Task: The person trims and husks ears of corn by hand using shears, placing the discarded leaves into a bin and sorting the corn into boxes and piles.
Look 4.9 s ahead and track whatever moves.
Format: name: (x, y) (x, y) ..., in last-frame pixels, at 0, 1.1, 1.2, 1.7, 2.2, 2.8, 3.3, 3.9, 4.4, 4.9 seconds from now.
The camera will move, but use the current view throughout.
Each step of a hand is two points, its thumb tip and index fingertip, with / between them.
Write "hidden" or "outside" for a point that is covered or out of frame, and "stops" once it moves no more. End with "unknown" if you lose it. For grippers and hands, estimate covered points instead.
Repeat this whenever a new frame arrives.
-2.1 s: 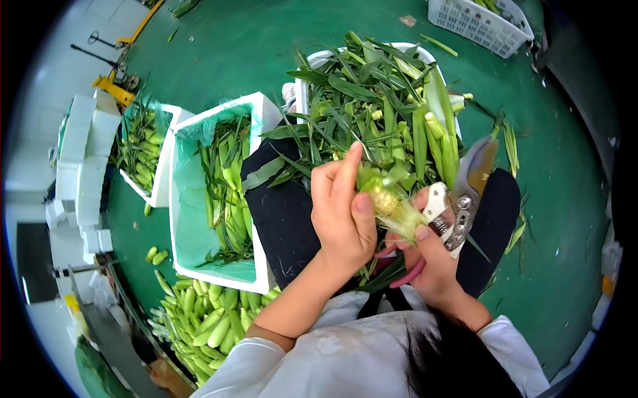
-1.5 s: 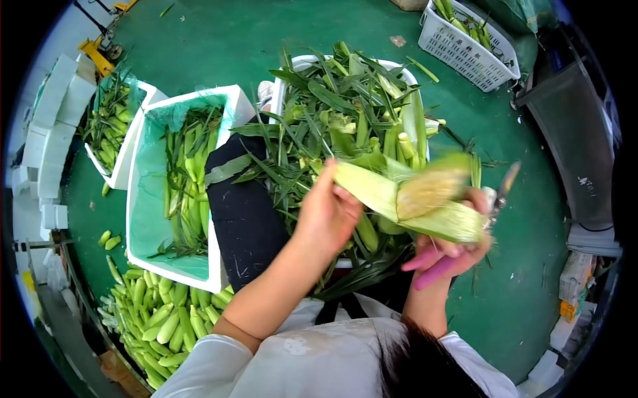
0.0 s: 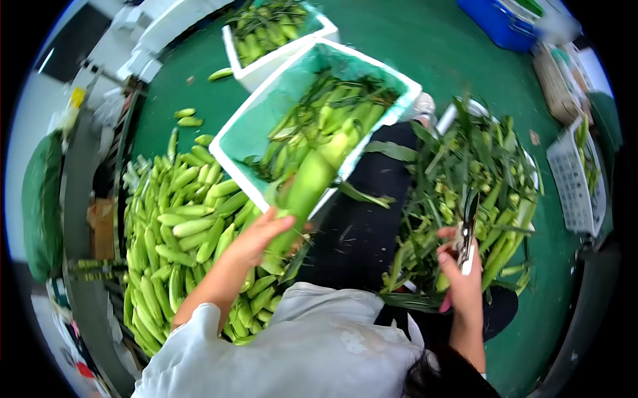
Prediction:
pink-handled pruning shears: (465, 244) hidden hidden (515, 215) (428, 271) (509, 303) (497, 275) (467, 309) (483, 289) (501, 275)
green ear of corn: hidden hidden hidden (355, 131) (357, 135) (513, 205) (487, 257) (505, 214) (471, 207) (465, 216)
left hand: (291, 213)/(295, 190) (320, 106)/(321, 103) (301, 130)/(302, 129) (348, 141)/(343, 140) (358, 139)/(346, 143) (516, 232)/(510, 212) (467, 284)/(491, 235) (516, 208)/(507, 191) (469, 166)/(472, 180) (462, 179)/(472, 193)
right hand: (438, 258)/(449, 233) (478, 178)/(482, 169) (478, 178)/(484, 168) (506, 221)/(511, 205) (429, 289)/(411, 266) (487, 313)/(513, 282) (486, 283)/(496, 262) (463, 318)/(453, 291) (472, 298)/(470, 287) (496, 277)/(490, 257)

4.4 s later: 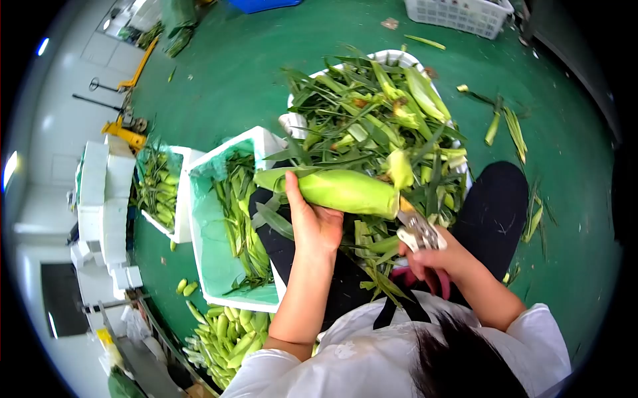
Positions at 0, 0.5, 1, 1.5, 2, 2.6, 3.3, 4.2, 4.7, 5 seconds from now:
pink-handled pruning shears: (421, 234) (424, 203) (391, 232) (370, 284) (403, 253) (359, 256) (420, 225) (395, 230) (344, 240) (372, 232)
green ear of corn: (334, 190) (328, 208) (348, 221) (221, 353) hidden hidden hidden hidden hidden hidden
green ear of corn: hidden hidden hidden hidden (259, 219) (215, 239) (316, 225) (230, 264) hidden hidden
left hand: (287, 176)/(315, 169) (286, 196)/(325, 178) (364, 252)/(355, 216) (205, 356)/(212, 342) (254, 222)/(257, 215) (222, 250)/(221, 236) (297, 232)/(329, 218) (211, 259)/(228, 238) (198, 336)/(198, 329) (268, 184)/(258, 185)
right hand: (411, 257)/(406, 245) (413, 218)/(402, 198) (379, 264)/(375, 240) (380, 317)/(360, 282) (403, 277)/(396, 256) (352, 287)/(348, 253) (410, 253)/(406, 239) (387, 244)/(384, 237) (342, 246)/(343, 243) (368, 249)/(371, 241)

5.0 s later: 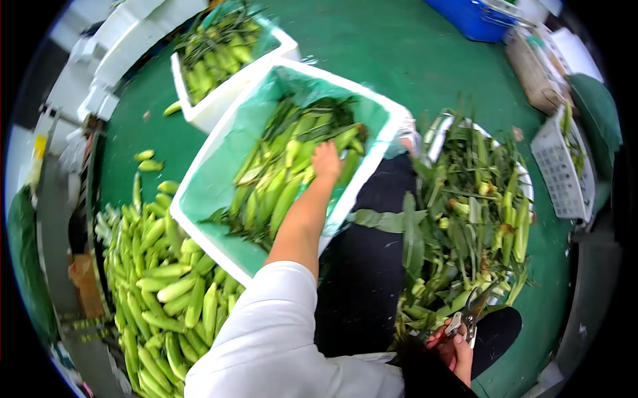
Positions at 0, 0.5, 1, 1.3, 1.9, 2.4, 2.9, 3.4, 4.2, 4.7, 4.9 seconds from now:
pink-handled pruning shears: (465, 320) (435, 327) (481, 342) (482, 358) (471, 343) (492, 365) (468, 329) (528, 231) (450, 328) (460, 342) (449, 324)
green ear of corn: (335, 145) (317, 224) (443, 319) (480, 312) (504, 280) (451, 291) (423, 302) (184, 297) hidden hidden hidden
green ear of corn: hidden hidden hidden hidden hidden hidden hidden hidden (260, 202) (289, 203) (371, 233)
corn husk piece: hidden hidden hidden hidden hidden (442, 301) (472, 251) stops
left hand: (342, 156)/(331, 146) (334, 229)/(311, 186) (435, 343)/(458, 300) (469, 334)/(492, 294) (512, 278)/(510, 246) (464, 250)/(490, 268) (434, 318)/(428, 286) (162, 284)/(179, 269) (241, 191)/(242, 186) (292, 204)/(291, 203) (340, 262)/(340, 224)
right hand: (460, 335)/(449, 322) (414, 353)/(434, 306) (469, 360)/(475, 341) (473, 379)/(471, 347) (462, 362)/(460, 329) (497, 385)/(467, 377) (449, 346)/(457, 315) (514, 251)/(520, 238) (464, 335)/(439, 322) (441, 361)/(447, 322) (428, 342)/(451, 290)

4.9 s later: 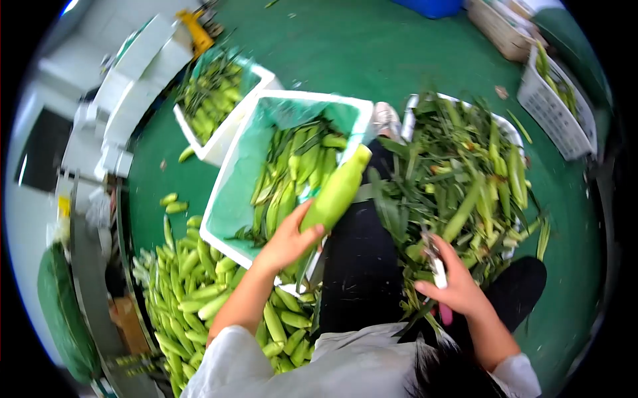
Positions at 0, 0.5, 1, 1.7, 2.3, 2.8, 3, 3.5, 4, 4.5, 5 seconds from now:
pink-handled pruning shears: (437, 269) (478, 276) (503, 254) (487, 288) (476, 284) (520, 263) (509, 264) (502, 261) (374, 306) (423, 291) (450, 294)
green ear of corn: (334, 196) (460, 243) (482, 255) (481, 219) (476, 216) (484, 237) (493, 248) (473, 264) (338, 239) hidden hidden
left hand: (322, 228)/(321, 202) (414, 268)/(426, 230) (446, 283)/(452, 239) (466, 216)/(434, 180) (439, 205)/(447, 194) (451, 221)/(465, 220) (457, 225)/(468, 232) (459, 235)/(474, 248) (324, 235)/(359, 219) (162, 258)/(169, 250) (307, 222)/(291, 227)
right hand: (417, 287)/(432, 237) (465, 296)/(479, 253) (491, 261)/(490, 244) (476, 312)/(468, 273) (471, 308)/(454, 275) (502, 269)/(503, 252) (490, 280)/(499, 253) (478, 278)/(481, 258) (372, 305)/(371, 279) (415, 308)/(411, 287) (438, 312)/(434, 288)

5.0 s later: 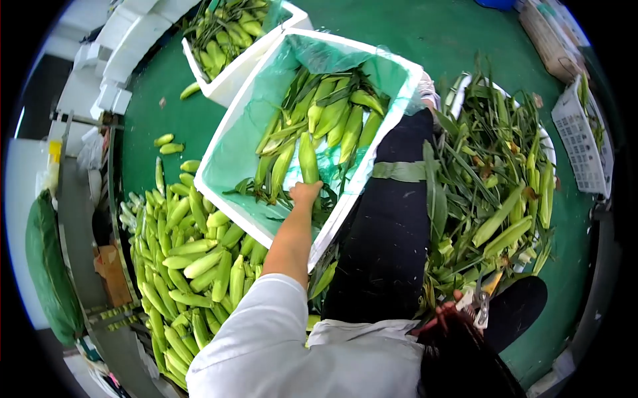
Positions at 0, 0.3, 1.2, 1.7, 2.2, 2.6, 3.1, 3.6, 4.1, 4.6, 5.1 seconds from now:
pink-handled pruning shears: (475, 304) (483, 284) (541, 301) (518, 301) (526, 293) (523, 302) (535, 301) (538, 290) (531, 286) (464, 281) (467, 300)
green ear of corn: (308, 164) (349, 146) (517, 279) (504, 244) (521, 249) (498, 277) (505, 288) (507, 284) (430, 277) hidden hidden
green ear of corn: hidden hidden hidden hidden hidden hidden hidden hidden (278, 173) (278, 173) (292, 158)
left hand: (318, 183)/(298, 186) (347, 202)/(333, 179) (492, 289)/(510, 253) (508, 220)/(510, 215) (509, 280)/(516, 233) (494, 297)/(499, 263) (490, 313)/(504, 277) (489, 279)/(516, 258) (411, 316)/(410, 257) (176, 193)/(184, 185) (302, 163)/(288, 167)
right hand: (462, 322)/(456, 292) (465, 306)/(476, 258) (526, 311)/(552, 286) (501, 314)/(509, 293) (514, 314)/(525, 275) (509, 324)/(510, 310) (524, 316)/(520, 305) (522, 308)/(525, 288) (508, 303)/(502, 270) (461, 294)/(449, 275) (469, 314)/(446, 296)

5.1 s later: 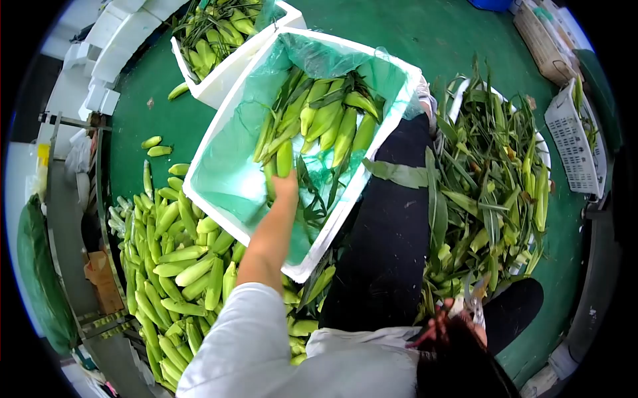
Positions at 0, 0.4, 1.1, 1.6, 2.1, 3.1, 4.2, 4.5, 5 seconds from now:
pink-handled pruning shears: (469, 306) (470, 285) (548, 296) (540, 286) (537, 285) (520, 330) (506, 326) (527, 304) (539, 309)
green ear of corn: (284, 162) (341, 187) (509, 273) (527, 252) (543, 243) (504, 293) (517, 281) (499, 291) (511, 299)
left hand: (294, 167)/(280, 171) (317, 258)/(307, 226) (489, 298)/(480, 253) (532, 299)/(529, 264) (551, 249)/(539, 227) (499, 313)/(496, 281) (525, 294)/(510, 261) (509, 306)/(498, 270) (489, 302)/(520, 277)
right hand: (471, 320)/(447, 303) (452, 313)/(466, 260) (536, 303)/(544, 286) (526, 307)/(530, 273) (524, 294)/(544, 264) (507, 357)/(509, 326) (497, 354)/(496, 310) (518, 317)/(514, 299) (529, 321)/(530, 301)

